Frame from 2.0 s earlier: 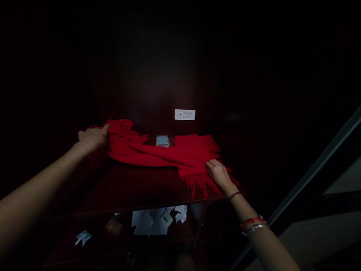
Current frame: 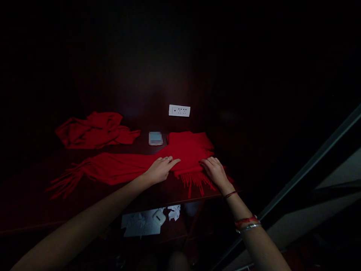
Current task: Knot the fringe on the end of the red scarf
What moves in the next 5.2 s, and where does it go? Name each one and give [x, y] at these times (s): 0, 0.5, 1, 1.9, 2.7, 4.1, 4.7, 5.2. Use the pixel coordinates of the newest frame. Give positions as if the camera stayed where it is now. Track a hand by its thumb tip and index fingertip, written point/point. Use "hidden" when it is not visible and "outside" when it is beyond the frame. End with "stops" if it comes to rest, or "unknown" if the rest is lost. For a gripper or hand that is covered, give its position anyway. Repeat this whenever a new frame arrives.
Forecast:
left hand: [168, 169]/[179, 161] [170, 170]/[179, 157] [174, 174]/[181, 159] [170, 169]/[182, 156] [171, 171]/[179, 160] [172, 170]/[179, 166] [171, 170]/[171, 171] [170, 167]/[171, 167]

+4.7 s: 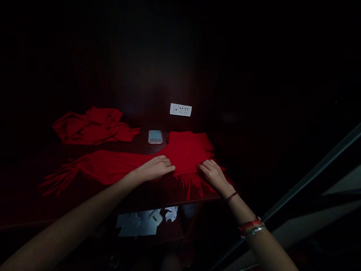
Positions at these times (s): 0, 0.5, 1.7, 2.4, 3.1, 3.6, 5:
left hand: [170, 170]/[170, 171] [169, 166]/[170, 167] [162, 168]/[163, 171] [166, 170]/[169, 172] [165, 171]/[166, 174] [160, 167]/[164, 166] [181, 167]/[177, 154]
right hand: [201, 169]/[197, 167] [201, 167]/[198, 167] [202, 169]/[198, 168] [203, 169]/[199, 168] [203, 170]/[200, 170] [202, 172]/[199, 171] [186, 160]/[188, 149]

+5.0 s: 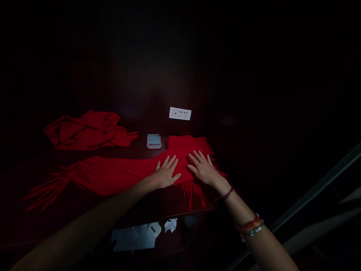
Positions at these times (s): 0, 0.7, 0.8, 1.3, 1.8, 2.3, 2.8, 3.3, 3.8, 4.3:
left hand: [181, 174]/[177, 159] [179, 177]/[164, 159] [179, 177]/[164, 160] unknown
right hand: [187, 166]/[188, 155] [176, 162]/[172, 156] [182, 157]/[178, 151] [175, 156]/[170, 150] [168, 155]/[167, 146] [184, 162]/[183, 152] unknown

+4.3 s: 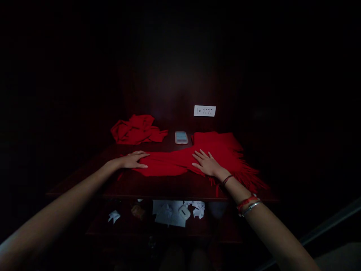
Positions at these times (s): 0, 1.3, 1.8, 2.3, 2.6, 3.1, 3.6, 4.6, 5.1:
right hand: [191, 163]/[191, 153] [195, 163]/[194, 156] [193, 165]/[192, 159] [195, 162]/[192, 160] [195, 162]/[193, 161] [198, 160]/[195, 159] [214, 171]/[209, 169] [215, 167]/[214, 163] [218, 164]/[215, 164]

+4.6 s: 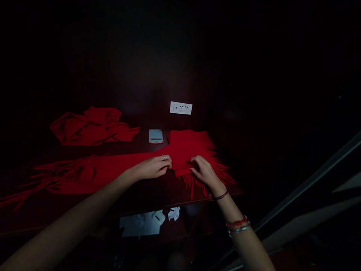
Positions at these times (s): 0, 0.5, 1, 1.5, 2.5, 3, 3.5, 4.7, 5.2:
red fringed scarf: [134, 165] [134, 164] [135, 168] [135, 167] [135, 168] [135, 167] [135, 166] [141, 171] [141, 171]
left hand: [168, 168]/[170, 170] [168, 168]/[171, 167] [177, 173]/[180, 165] [175, 170]/[180, 166] [170, 170]/[173, 169] [172, 171]/[173, 169] [168, 173]/[168, 171] [145, 144]/[140, 137] [145, 141]/[143, 133]
right hand: [191, 168]/[190, 164] [194, 165]/[191, 164] [196, 164]/[194, 164] [201, 161]/[199, 162] [188, 168]/[187, 165] [188, 167]/[188, 168] [190, 168]/[186, 169] [166, 143]/[160, 139] [166, 142]/[160, 139]

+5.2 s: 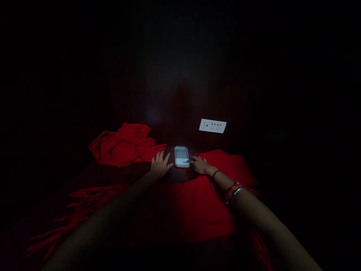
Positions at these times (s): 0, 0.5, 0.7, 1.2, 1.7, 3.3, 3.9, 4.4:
right hand: [193, 167]/[187, 161] [192, 157]/[188, 155] [195, 159]/[191, 161] [187, 150]/[183, 147] [186, 152]/[181, 151] [191, 158]/[185, 156] [211, 188]/[209, 174] [184, 230]/[180, 207]

